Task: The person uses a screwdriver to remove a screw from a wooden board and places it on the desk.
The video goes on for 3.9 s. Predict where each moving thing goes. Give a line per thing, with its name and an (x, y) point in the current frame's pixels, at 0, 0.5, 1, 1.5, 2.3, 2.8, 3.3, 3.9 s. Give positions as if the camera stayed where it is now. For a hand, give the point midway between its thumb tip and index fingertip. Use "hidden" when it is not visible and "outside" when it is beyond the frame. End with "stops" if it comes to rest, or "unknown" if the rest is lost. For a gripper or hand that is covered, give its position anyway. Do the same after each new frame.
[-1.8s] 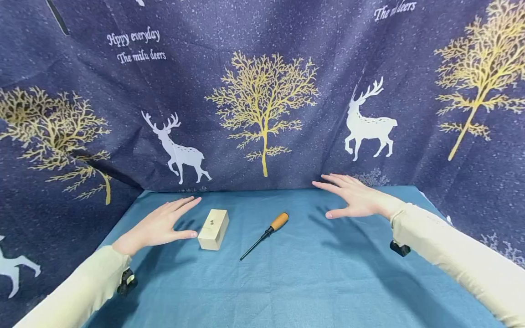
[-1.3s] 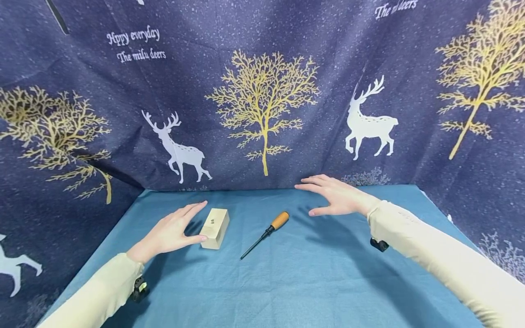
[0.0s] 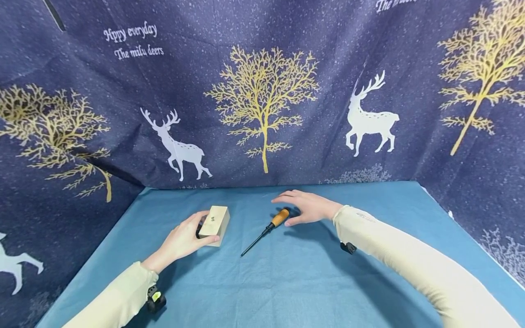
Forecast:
orange-handled screwdriver: (268, 230) (268, 230) (268, 229) (270, 230) (276, 228) (278, 226) (278, 220) (281, 217)
right hand: (277, 214) (274, 221) (276, 225) (279, 226) (286, 224) (287, 219) (285, 209) (287, 204)

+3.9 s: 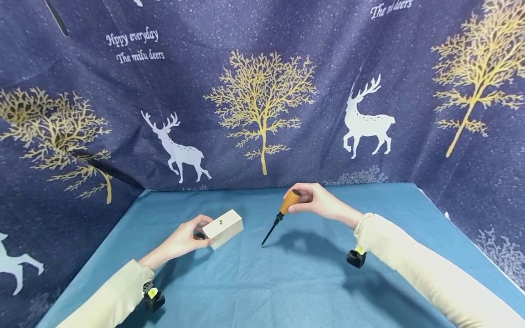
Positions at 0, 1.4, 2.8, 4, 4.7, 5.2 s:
pale wooden block with screw: (223, 229) (247, 233) (270, 244) (276, 248) stops
orange-handled screwdriver: (280, 217) (292, 215) (291, 210) (285, 208) stops
left hand: (212, 233) (236, 235) (257, 244) (262, 247) stops
right hand: (285, 205) (294, 193) (297, 188) (289, 188) (287, 192) (282, 189)

